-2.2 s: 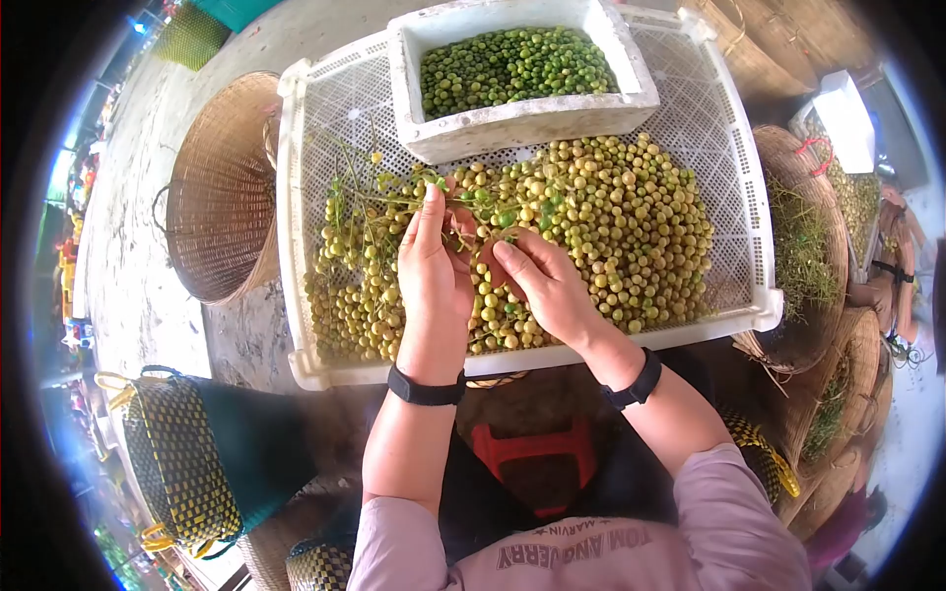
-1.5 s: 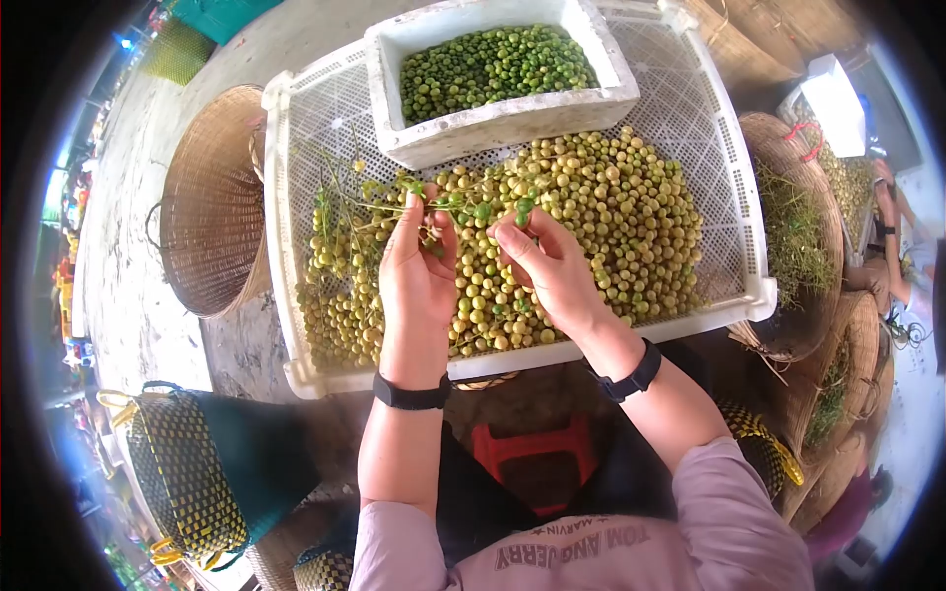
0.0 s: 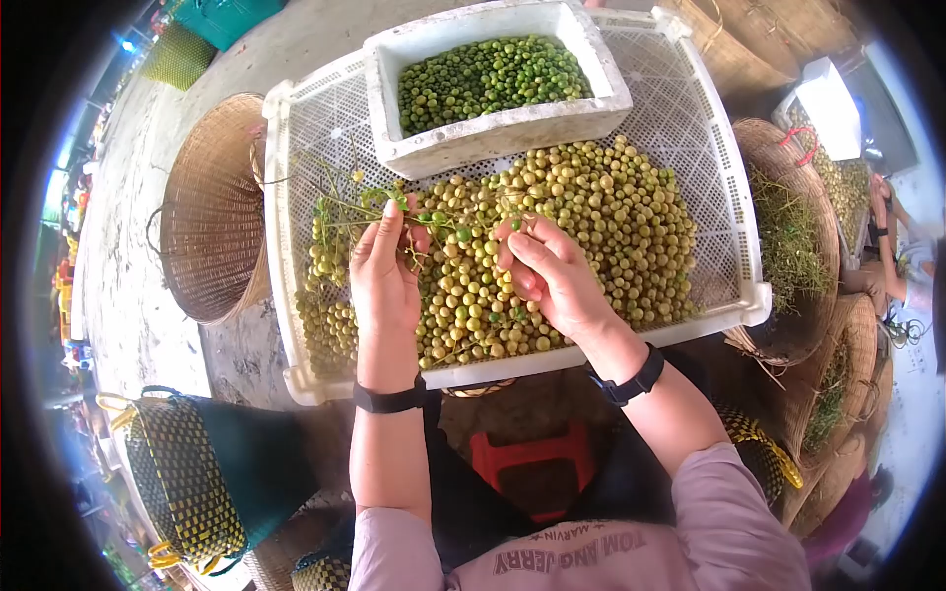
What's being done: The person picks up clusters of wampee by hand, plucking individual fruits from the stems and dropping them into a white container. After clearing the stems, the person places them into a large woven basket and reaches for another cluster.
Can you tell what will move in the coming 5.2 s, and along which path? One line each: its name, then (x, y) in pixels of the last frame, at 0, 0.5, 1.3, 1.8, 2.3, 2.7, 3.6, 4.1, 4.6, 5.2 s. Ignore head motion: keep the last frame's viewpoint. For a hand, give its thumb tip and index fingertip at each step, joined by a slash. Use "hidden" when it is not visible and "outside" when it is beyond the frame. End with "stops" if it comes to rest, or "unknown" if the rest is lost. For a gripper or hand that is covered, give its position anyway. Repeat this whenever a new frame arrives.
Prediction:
wampee sprig with small green fruits: (411, 220) (381, 220) (392, 237) (395, 242) (358, 247) (366, 260) (461, 257) (465, 266) (438, 254) (429, 248)
left hand: (390, 211)/(405, 201) (366, 217)/(381, 201) (375, 228)/(394, 213) (391, 236)/(418, 227) (343, 238)/(357, 223) (360, 241)/(373, 239) (452, 230)/(470, 231) (447, 234)/(466, 232) (408, 218)/(422, 200) (399, 218)/(413, 199)
right hand: (515, 239)/(505, 248) (506, 269)/(494, 279) (520, 232)/(506, 262) (501, 244)/(494, 252) (541, 20)/(527, 25) (407, 247)/(430, 253) (509, 252)/(505, 261) (488, 274)/(492, 268) (526, 257)/(511, 264) (494, 268)/(481, 294)

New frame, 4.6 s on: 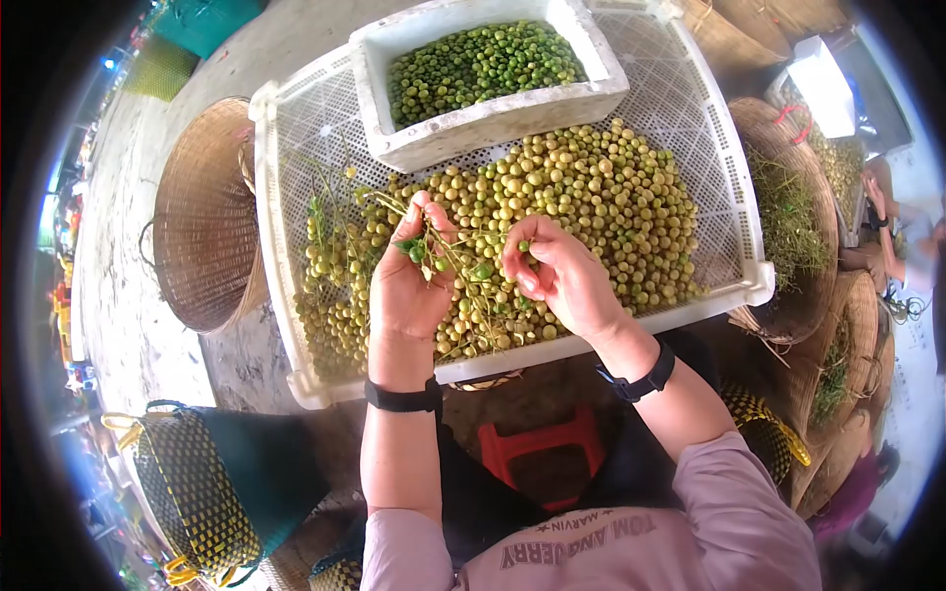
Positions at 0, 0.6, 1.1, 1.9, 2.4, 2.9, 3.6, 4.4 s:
wampee sprig with small green fruits: (440, 248) (431, 242) (390, 237) (504, 253) (476, 241) (475, 244) (410, 233) (421, 243)
left hand: (407, 212)/(420, 193) (398, 213)/(411, 193) (356, 217)/(359, 190) (527, 257)/(517, 236) (510, 241)/(501, 245) (510, 237)/(503, 231) (430, 208)/(437, 214) (399, 207)/(404, 211)
right hand: (532, 246)/(516, 254) (500, 259)/(487, 287) (545, 220)/(486, 228) (548, 220)/(515, 219) (545, 222)/(515, 225) (531, 232)/(522, 247) (494, 269)/(505, 268) (539, 251)/(531, 265)

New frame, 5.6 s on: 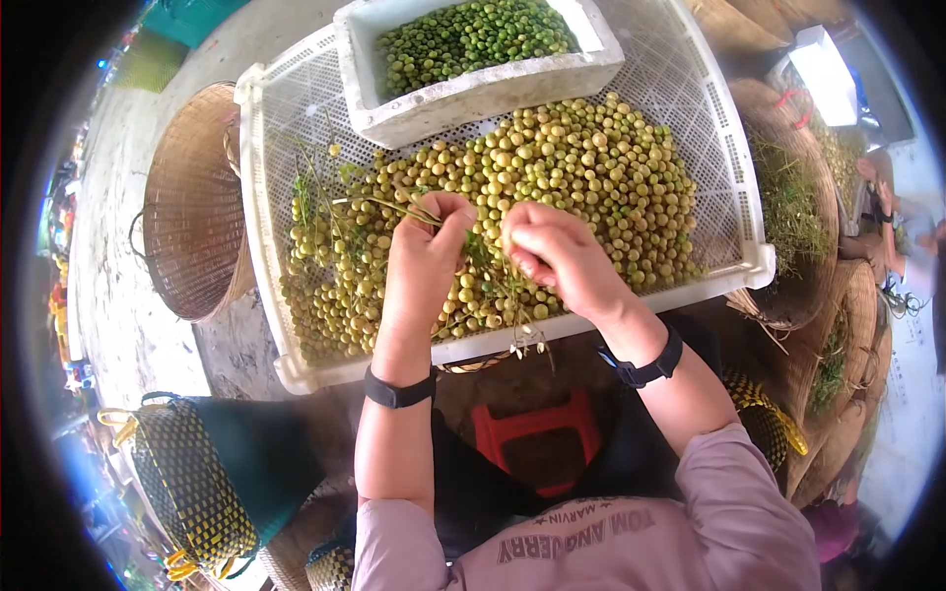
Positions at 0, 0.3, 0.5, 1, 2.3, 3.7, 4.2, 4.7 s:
wampee sprig with small green fruits: (461, 236) (441, 230) (445, 228) (461, 227) (426, 225) (375, 256) (678, 344) hidden
left hand: (469, 209)/(469, 215) (437, 194)/(437, 202) (439, 194)/(438, 202) (455, 201)/(453, 208) (402, 191)/(403, 197) (382, 222)/(386, 227) (674, 322)/(696, 300) (304, 219)/(275, 221)
right hand: (523, 224)/(516, 247) (543, 194)/(532, 213) (489, 248)/(500, 234) (491, 244)/(508, 240) (476, 253)/(467, 255) (390, 116)/(396, 80) (700, 330)/(685, 290) (858, 192)/(872, 184)

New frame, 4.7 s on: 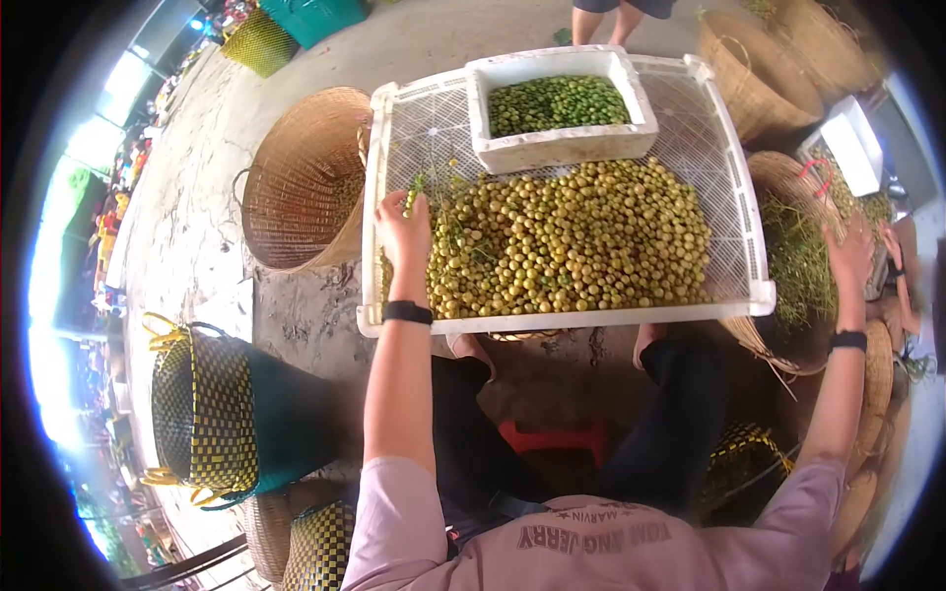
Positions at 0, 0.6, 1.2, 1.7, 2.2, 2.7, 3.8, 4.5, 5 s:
cluster of yellow wampee fruits: (433, 207) (426, 191) (416, 193) (392, 187) (372, 160) (436, 219) (532, 264) (535, 258) (532, 251)
left hand: (431, 196)/(405, 194) (410, 182)/(402, 187) (389, 172)/(387, 172) (353, 142)/(366, 129) (300, 128)/(319, 126) (370, 143)/(388, 152) (531, 197)/(545, 210) (541, 185)/(543, 208) (530, 178)/(537, 192)
right hand: (837, 222)/(851, 214) (631, 230)/(629, 210) (469, 266)/(463, 250) (487, 214)/(488, 202) (436, 248)/(438, 249) (609, 153)/(582, 148) (571, 221)/(577, 220) (582, 205)/(579, 215) (568, 214)/(569, 217)

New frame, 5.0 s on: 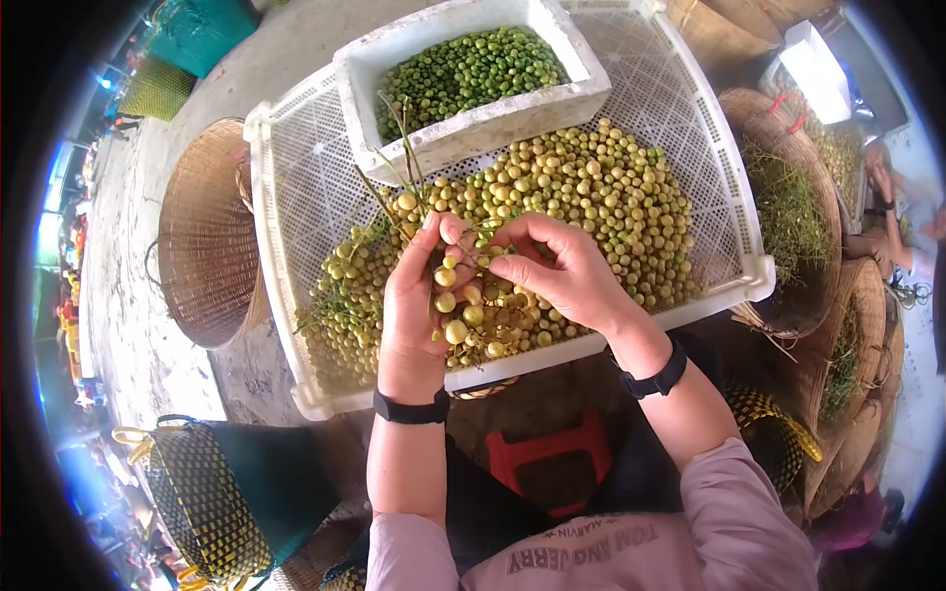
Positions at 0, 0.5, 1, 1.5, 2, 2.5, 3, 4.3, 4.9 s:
cluster of yellow wampee fruits: (466, 288) (465, 290) (447, 278) (437, 278) (427, 282) (449, 272) (429, 279) (415, 283) (351, 298)
left hand: (429, 215)/(444, 237) (431, 216)/(453, 233) (394, 214)/(414, 230) (384, 216)/(398, 238) (370, 218)/(379, 235) (397, 219)/(420, 234) (382, 217)/(397, 232) (349, 224)/(362, 236) (280, 256)/(281, 265)
right hand: (499, 259)/(502, 257) (495, 256)/(493, 255) (500, 249)/(492, 251) (501, 249)/(491, 257) (525, 236)/(511, 254) (479, 268)/(473, 250) (519, 284)/(496, 296) (478, 301)/(477, 280) (579, 231)/(572, 203)

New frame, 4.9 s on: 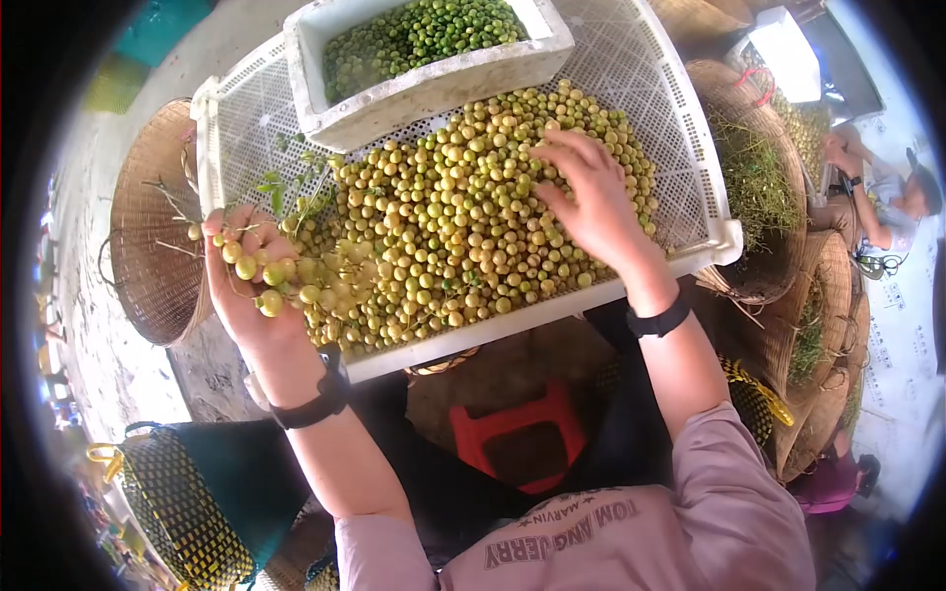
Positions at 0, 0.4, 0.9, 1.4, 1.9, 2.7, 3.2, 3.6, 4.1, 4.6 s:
cluster of yellow wampee fruits: (293, 269) (277, 283) (311, 267) (348, 243) (342, 233) (332, 240) (323, 249) (342, 267) (334, 270) (380, 286)
left hand: (216, 228)/(217, 238) (198, 247)/(197, 252) (230, 222)/(237, 223) (273, 201)/(284, 201) (276, 190)/(277, 192) (269, 183)/(264, 189) (258, 188)/(251, 195) (273, 202)/(266, 198) (266, 202)/(254, 204) (321, 168)/(314, 192)
right hand: (540, 189)/(532, 159) (571, 165)/(560, 150) (482, 242)/(489, 229) (395, 285)/(410, 249) (466, 228)/(443, 224) (483, 198)/(461, 206) (478, 213)/(466, 234) (450, 231)/(449, 255) (488, 199)/(482, 227) (449, 281)/(423, 281)

